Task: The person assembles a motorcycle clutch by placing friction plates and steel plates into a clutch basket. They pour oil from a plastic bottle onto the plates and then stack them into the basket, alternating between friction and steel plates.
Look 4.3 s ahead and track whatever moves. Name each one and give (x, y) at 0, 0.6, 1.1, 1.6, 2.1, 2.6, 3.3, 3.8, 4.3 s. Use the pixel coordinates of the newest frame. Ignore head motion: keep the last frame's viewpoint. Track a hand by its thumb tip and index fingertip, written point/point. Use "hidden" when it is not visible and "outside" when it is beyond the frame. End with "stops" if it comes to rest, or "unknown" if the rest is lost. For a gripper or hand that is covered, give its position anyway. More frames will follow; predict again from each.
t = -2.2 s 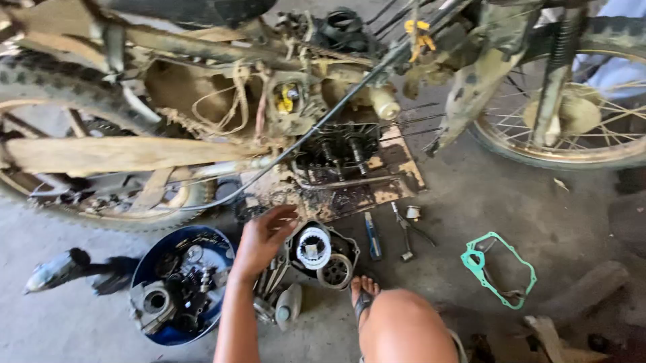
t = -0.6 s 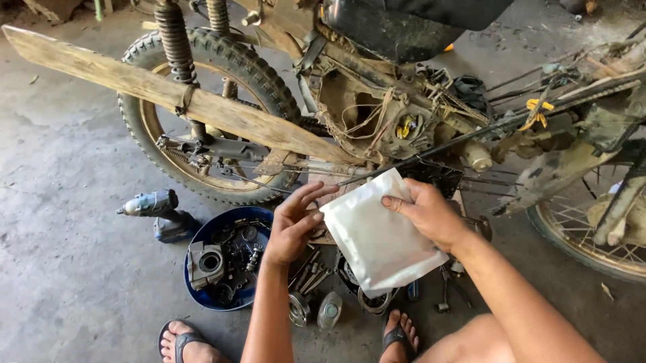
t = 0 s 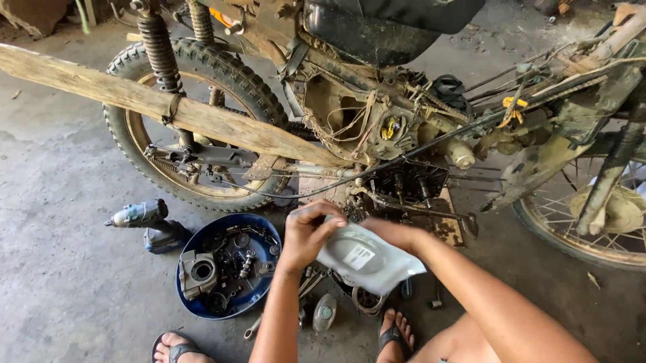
silvery plastic packet with label: (367, 258) (368, 259) (381, 265) (380, 265) (394, 254) (412, 232) (382, 249) (377, 242) (437, 270)
stack of ring-shaped clutch friction plates: (355, 253) (365, 257) (376, 268) (375, 267) (387, 251) (404, 224) (371, 241) (346, 210) (330, 206)
left hand: (343, 221)/(341, 219) (344, 221)/(346, 216) (345, 227)/(344, 219) (350, 229)/(345, 227) (357, 248)/(352, 242) (351, 302)/(357, 289) (351, 242)/(353, 236) (329, 211)/(334, 213) (312, 210)/(316, 207)
right hand: (353, 229)/(347, 247) (354, 225)/(354, 219) (351, 225)/(356, 222) (349, 227)/(362, 227) (365, 209)/(371, 217) (394, 183)/(395, 185) (363, 207)/(362, 204) (377, 201)/(378, 191) (425, 240)/(426, 231)

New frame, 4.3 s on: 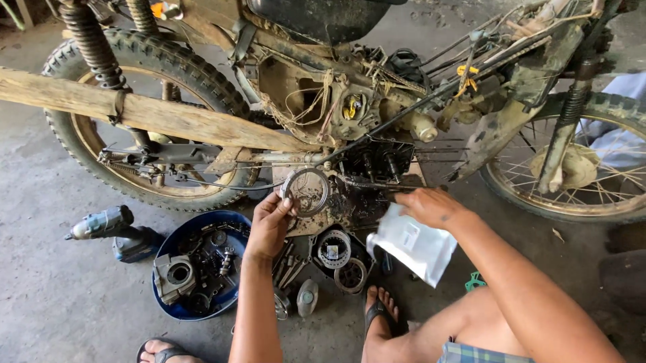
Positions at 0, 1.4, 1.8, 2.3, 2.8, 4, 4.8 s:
silvery plastic packet with label: (416, 242) (429, 272) stops
stack of ring-shaped clutch friction plates: (306, 193) (370, 177) (444, 189) (451, 188) (421, 215) (378, 225) (345, 272)
small rectangular mesh oil strainer: (332, 251) (332, 251) (332, 251) (334, 248) (354, 211) (309, 208) (225, 215)
clear plastic oil bottle: (307, 297) (307, 297) (307, 297) (307, 297) (307, 297) (307, 297) (330, 291)
left hand: (288, 199)/(292, 195) (344, 213)/(341, 205) (332, 242)/(330, 243) (326, 244)/(325, 243) (347, 216)/(343, 215) (303, 211)/(304, 204) (226, 210)/(230, 210)
right hand: (403, 215)/(403, 207) (383, 170)/(380, 159) (420, 136)/(412, 143) (420, 138)/(413, 148) (379, 181)/(378, 182) (323, 202)/(324, 201) (321, 272)/(340, 276)

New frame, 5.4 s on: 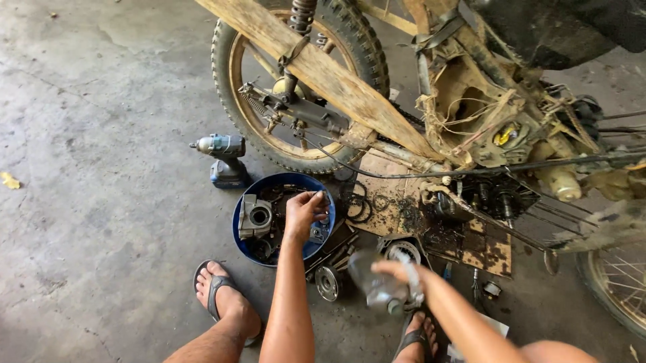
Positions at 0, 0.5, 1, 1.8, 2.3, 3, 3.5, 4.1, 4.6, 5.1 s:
stack of ring-shaped clutch friction plates: (412, 283) (440, 246) (404, 254) (396, 258) (394, 260) (396, 260) (395, 261) stops
clear plastic oil bottle: (378, 282) (438, 187) (413, 195) (402, 201) (403, 205) (407, 204) (407, 206) (404, 207) stops
left hand: (322, 194)/(324, 197) (332, 203)/(333, 201) (334, 203)/(335, 203) (335, 206)/(335, 199) (338, 205)/(335, 200) (334, 199)/(338, 201) (336, 204)/(338, 197) (336, 207)/(339, 195) (334, 215)/(335, 186) (337, 206)/(335, 187)
right hand: (374, 269)/(371, 279) (428, 197)/(432, 195) (391, 208)/(404, 200) (382, 215)/(392, 204) (379, 216)/(389, 209) (382, 214)/(391, 206) (381, 214)/(390, 208) (379, 216)/(389, 210) (376, 218)/(385, 209) (375, 219)/(386, 212)

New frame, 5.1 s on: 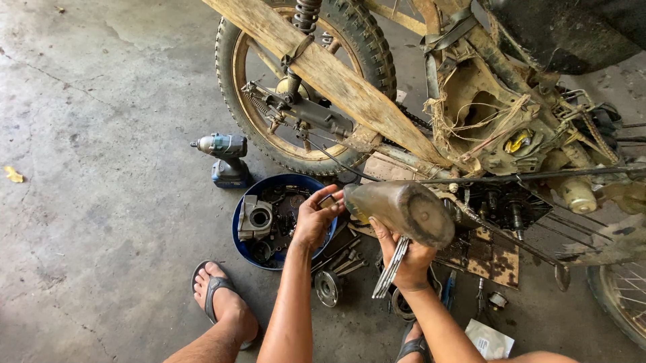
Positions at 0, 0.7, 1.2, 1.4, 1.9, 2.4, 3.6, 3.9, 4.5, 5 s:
stack of ring-shaped clutch friction plates: (391, 267) (400, 264) (408, 260) (424, 264) (386, 308) (384, 326) (454, 272) (450, 280) (450, 286) (447, 285)
small rectangular mesh oil strainer: (328, 202) (331, 201) (335, 201) (329, 202) (331, 194) (352, 198) (398, 223) (393, 231) stops
clear plastic oil bottle: (400, 210) (419, 203) (434, 200) (426, 219) (358, 303) (363, 337) (361, 345) stops
left hand: (336, 207)/(335, 187) (332, 198)/(333, 183) (332, 199)/(337, 188) (329, 204)/(325, 183) (330, 196)/(331, 182) (352, 204)/(347, 172) (385, 209)/(391, 181) (388, 226)/(393, 183) (388, 227)/(396, 198) (385, 227)/(392, 221)
right hand: (374, 222)/(386, 215) (392, 213)/(402, 208) (412, 206)/(419, 209) (424, 219)/(422, 223) (362, 287)/(362, 291) (370, 310)/(375, 315) (410, 227)/(411, 226) (406, 235)/(408, 233) stops

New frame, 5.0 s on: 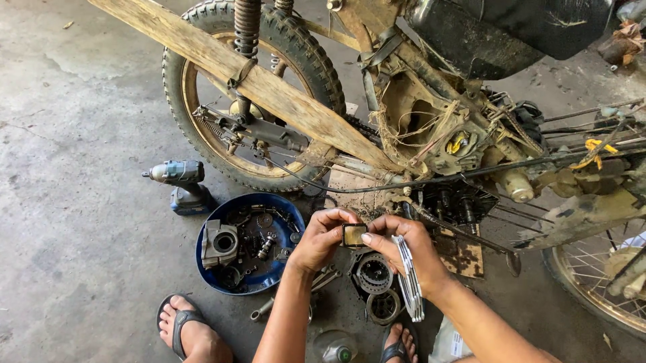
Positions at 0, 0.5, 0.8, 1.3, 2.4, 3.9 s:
stack of ring-shaped clutch friction plates: (408, 278) (408, 275) (401, 273) (384, 275) (389, 266) (376, 266)
small rectangular mesh oil strainer: (354, 235) (358, 228) (363, 219) (363, 217) (372, 209) (365, 219)
left hand: (348, 230)/(354, 224) (339, 217)/(344, 220) (336, 212)/(338, 208) (354, 217)/(353, 215) (347, 208)/(351, 203) (354, 209)/(358, 208)
right hand: (366, 239)/(366, 237) (369, 234)/(369, 232) (372, 228)/(373, 224) (366, 230)/(374, 222) (374, 222)/(381, 221) (369, 227)/(376, 220)

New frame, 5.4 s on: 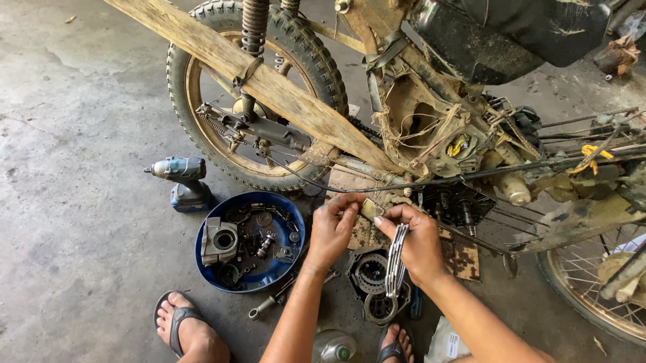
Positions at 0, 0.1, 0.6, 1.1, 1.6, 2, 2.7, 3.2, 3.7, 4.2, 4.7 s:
stack of ring-shaped clutch friction plates: (397, 261) (398, 260) (392, 256) (390, 256) (384, 259) (384, 256) (395, 257) (402, 264) (408, 266) (410, 268) (414, 268)
left hand: (357, 206)/(361, 198) (356, 204)/(358, 194) (359, 218)/(333, 169) (361, 213)/(346, 181) (363, 215)/(364, 207) (358, 214)/(356, 206) (344, 204)/(344, 196) (350, 215)/(352, 209) (352, 222)/(352, 215) (354, 225)/(351, 216) (355, 218)/(354, 212)

